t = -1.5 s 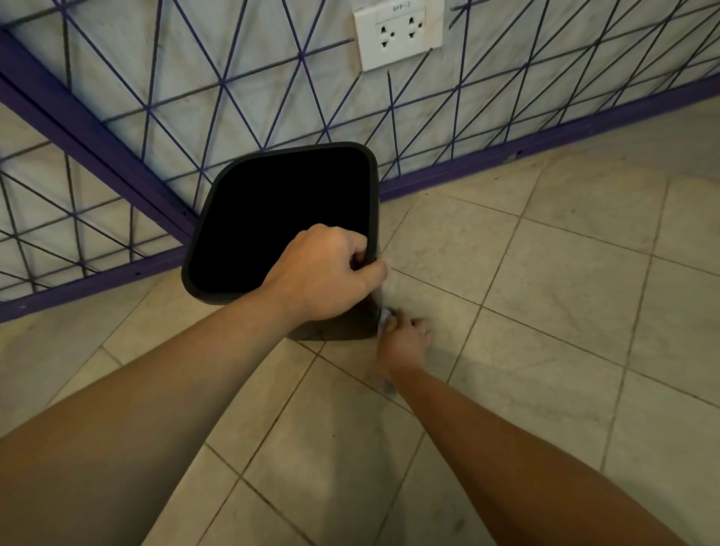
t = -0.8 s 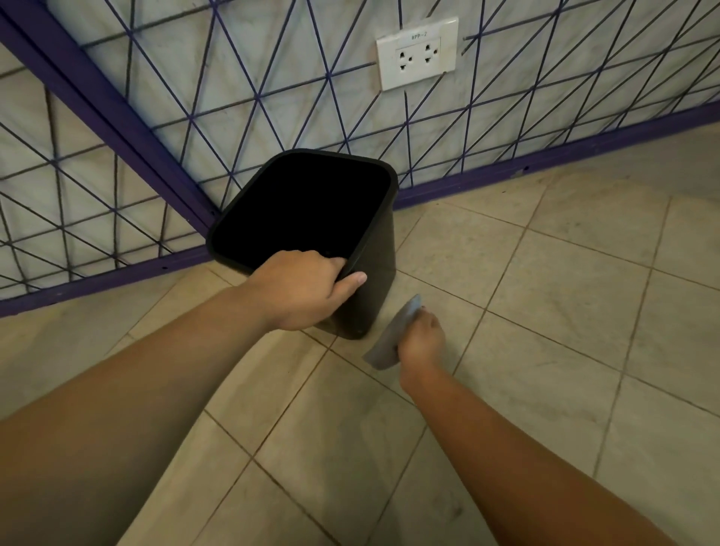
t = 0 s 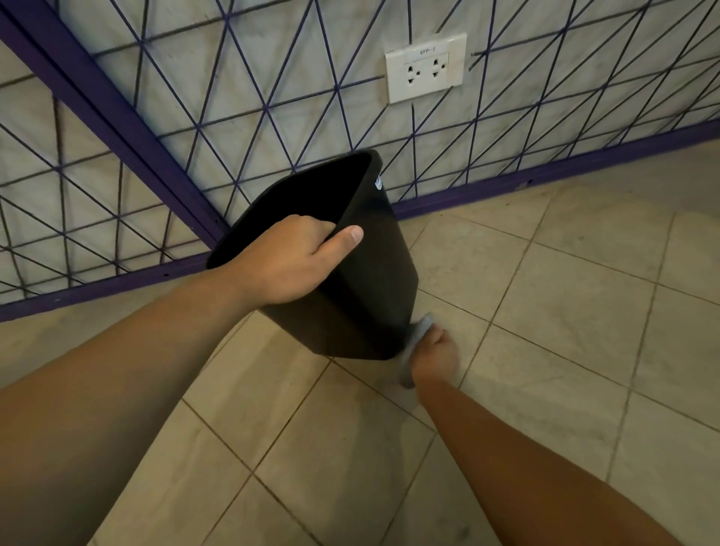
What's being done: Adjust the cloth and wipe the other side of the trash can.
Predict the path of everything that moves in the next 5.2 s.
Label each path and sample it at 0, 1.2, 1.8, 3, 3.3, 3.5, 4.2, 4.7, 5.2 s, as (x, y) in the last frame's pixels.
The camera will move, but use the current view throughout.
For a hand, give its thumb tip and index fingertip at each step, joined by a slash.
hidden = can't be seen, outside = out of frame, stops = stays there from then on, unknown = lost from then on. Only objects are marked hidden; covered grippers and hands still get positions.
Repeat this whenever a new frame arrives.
gray cloth: (414, 343) (460, 259) (438, 301) (426, 269) (434, 298) (427, 254) (405, 343) (433, 269) (430, 283)
left hand: (360, 230)/(323, 268) (370, 269)/(327, 303) (375, 273)/(333, 306) (404, 281)/(360, 310) (400, 279)/(357, 307) (403, 289)/(361, 316) (416, 289)/(370, 314) (415, 293)/(372, 314) (406, 318)/(364, 335)
right hand: (432, 328)/(425, 336) (485, 249)/(488, 240) (448, 301)/(432, 312) (421, 281)/(438, 260) (429, 303)/(422, 297) (423, 265)/(442, 246) (422, 329)/(412, 332) (459, 258)/(425, 261) (442, 264)/(421, 272)

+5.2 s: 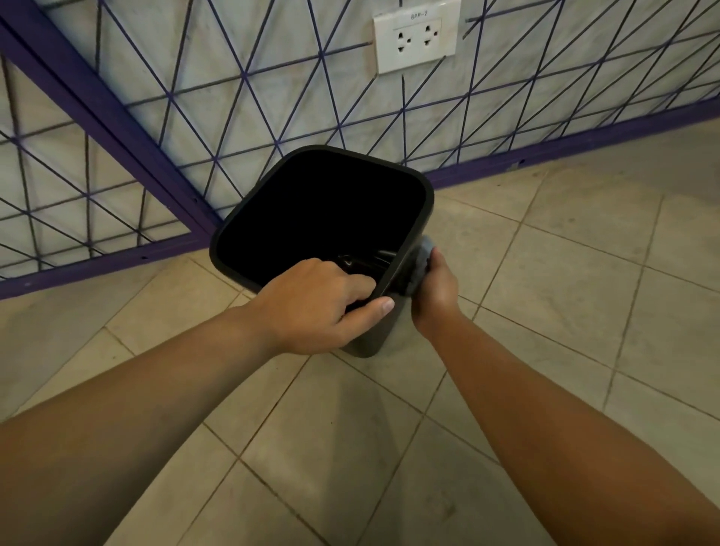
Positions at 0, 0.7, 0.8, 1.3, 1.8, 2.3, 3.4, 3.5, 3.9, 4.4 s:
black trash can: (326, 239) (319, 231) (320, 230) (312, 236) (317, 235) (323, 235) (317, 237) (314, 237) (336, 252) (335, 249)
gray cloth: (420, 265) (444, 268) (437, 259) (416, 254) (464, 263) (425, 261) (403, 263) (391, 252) (389, 228) (440, 278)
left hand: (394, 300)/(350, 318) (396, 230)/(397, 225) (397, 231)/(401, 221) (374, 215)/(373, 235) (366, 252)/(367, 256) (385, 210)/(383, 228) (389, 203)/(380, 201) (387, 191)/(376, 198) (366, 155)/(365, 174) (372, 164)/(370, 184)
right hand: (431, 245)/(410, 254) (456, 264)/(455, 261) (449, 261)/(454, 246) (414, 266)/(423, 260) (477, 267)/(466, 266) (405, 263)/(428, 236) (413, 269)/(445, 243) (390, 264)/(412, 230) (374, 248)/(389, 204) (443, 276)/(428, 277)

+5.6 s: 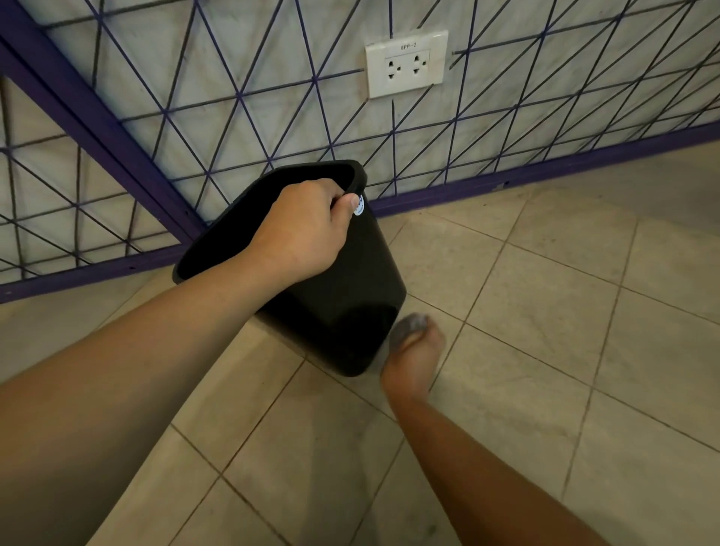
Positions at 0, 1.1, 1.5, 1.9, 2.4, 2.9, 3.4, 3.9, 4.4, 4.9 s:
black trash can: (308, 265) (309, 254) (321, 229) (307, 227) (307, 236) stops
gray cloth: (406, 331) (439, 294) (457, 282) (433, 300) (419, 290) (389, 251) (391, 256) (388, 260) (388, 261) (386, 271)
left hand: (352, 189)/(345, 208) (377, 212)/(366, 217) (353, 272)/(365, 254) (330, 272)/(301, 276) (381, 279)/(358, 284) (384, 269)/(372, 296) (383, 258)/(366, 301) (379, 255)/(361, 304) stops
right hand: (412, 322)/(407, 315) (450, 291)/(432, 293) (471, 286)/(463, 279) (453, 294)/(443, 281) (425, 275)/(430, 265) (386, 263)/(391, 239) (381, 267)/(388, 240) (379, 275)/(386, 250) (380, 276)/(389, 251) (382, 287)/(389, 261)

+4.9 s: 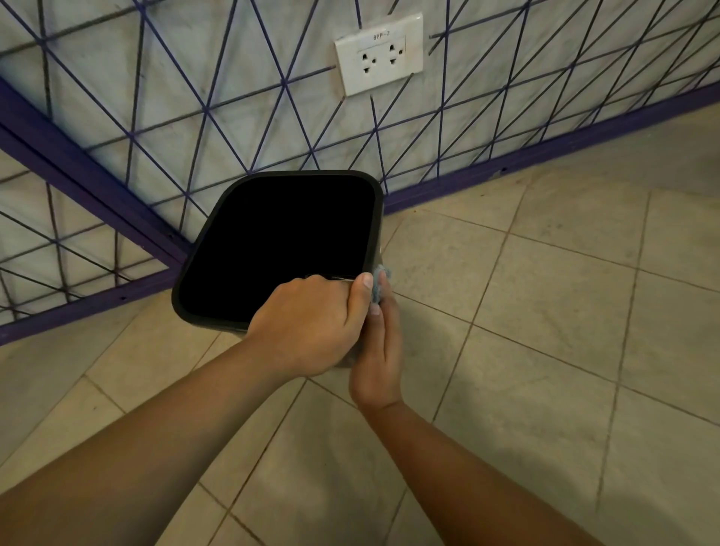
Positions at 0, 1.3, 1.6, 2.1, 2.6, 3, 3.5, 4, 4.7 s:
black trash can: (286, 256) (285, 255) (286, 255) (286, 253) (287, 260) (288, 276) stops
gray cloth: (379, 283) (381, 276) (383, 280) (381, 275) (380, 343) (402, 373) (384, 320) (384, 314) (380, 326)
left hand: (369, 272)/(352, 327) (383, 285)/(346, 325) (374, 273)/(350, 326) (376, 278)/(354, 323) (382, 291)/(339, 325) (363, 307)/(346, 309) (373, 311)/(351, 329) (373, 303)/(347, 335) (369, 298)/(349, 333)
right hand: (376, 302)/(382, 270) (376, 295)/(370, 274) (379, 296)/(374, 273) (374, 301)/(378, 273) (396, 322)/(373, 329) (417, 338)/(405, 339) (381, 328)/(378, 314) (383, 320)/(377, 303) (374, 333)/(374, 316)

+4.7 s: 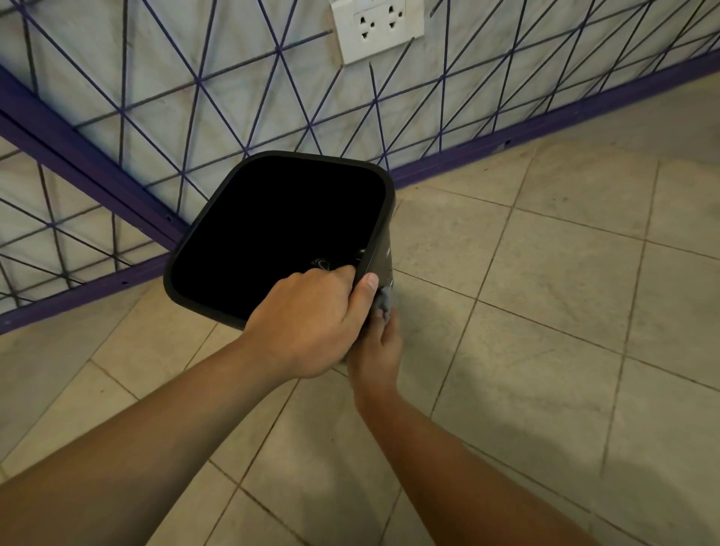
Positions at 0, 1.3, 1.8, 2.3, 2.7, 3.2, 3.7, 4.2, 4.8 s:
gray cloth: (384, 303) (382, 302) (376, 306) (378, 305) (365, 338) (407, 319) (397, 271) (414, 278) (402, 252)
right hand: (378, 310)/(378, 293) (375, 310)/(385, 286) (369, 318)/(378, 290) (369, 319)/(382, 293) (372, 325)/(374, 304) (423, 303)/(407, 300) (399, 271)/(398, 253) (421, 259)/(414, 250) (395, 264)/(393, 245)

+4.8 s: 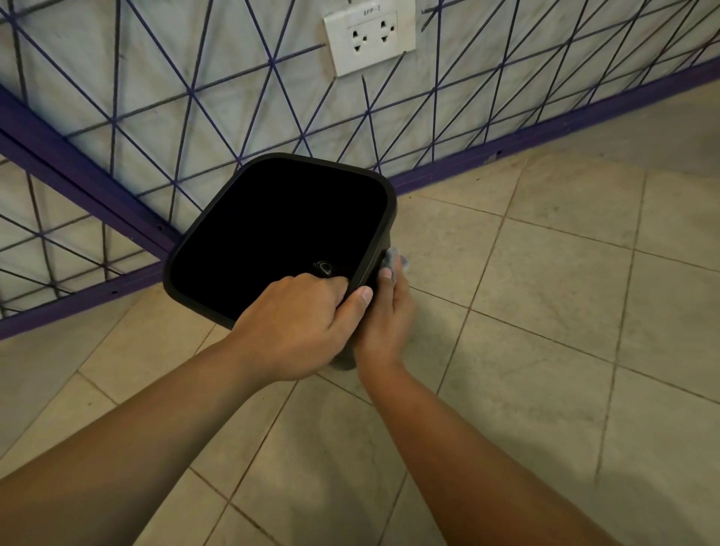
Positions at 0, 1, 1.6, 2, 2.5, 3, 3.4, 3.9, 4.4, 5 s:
gray cloth: (395, 262) (392, 269) (385, 269) (391, 277) (389, 284) (392, 291) (385, 298) (386, 283) (389, 289) (388, 294)
left hand: (370, 284)/(344, 322) (366, 274)/(347, 317) (362, 271)/(346, 313) (369, 282)/(337, 314) (369, 284)/(336, 315) (371, 281)/(332, 316) (371, 281)/(328, 316) (371, 279)/(331, 315) (372, 281)/(325, 315) (372, 277)/(324, 314)
right hand: (387, 274)/(386, 255) (388, 279)/(382, 264) (386, 277)/(383, 260) (391, 277)/(381, 269) (390, 286)/(379, 281) (393, 288)/(379, 284) (387, 297)/(374, 294) (388, 286)/(371, 285) (389, 290)/(376, 285) (390, 292)/(373, 294)

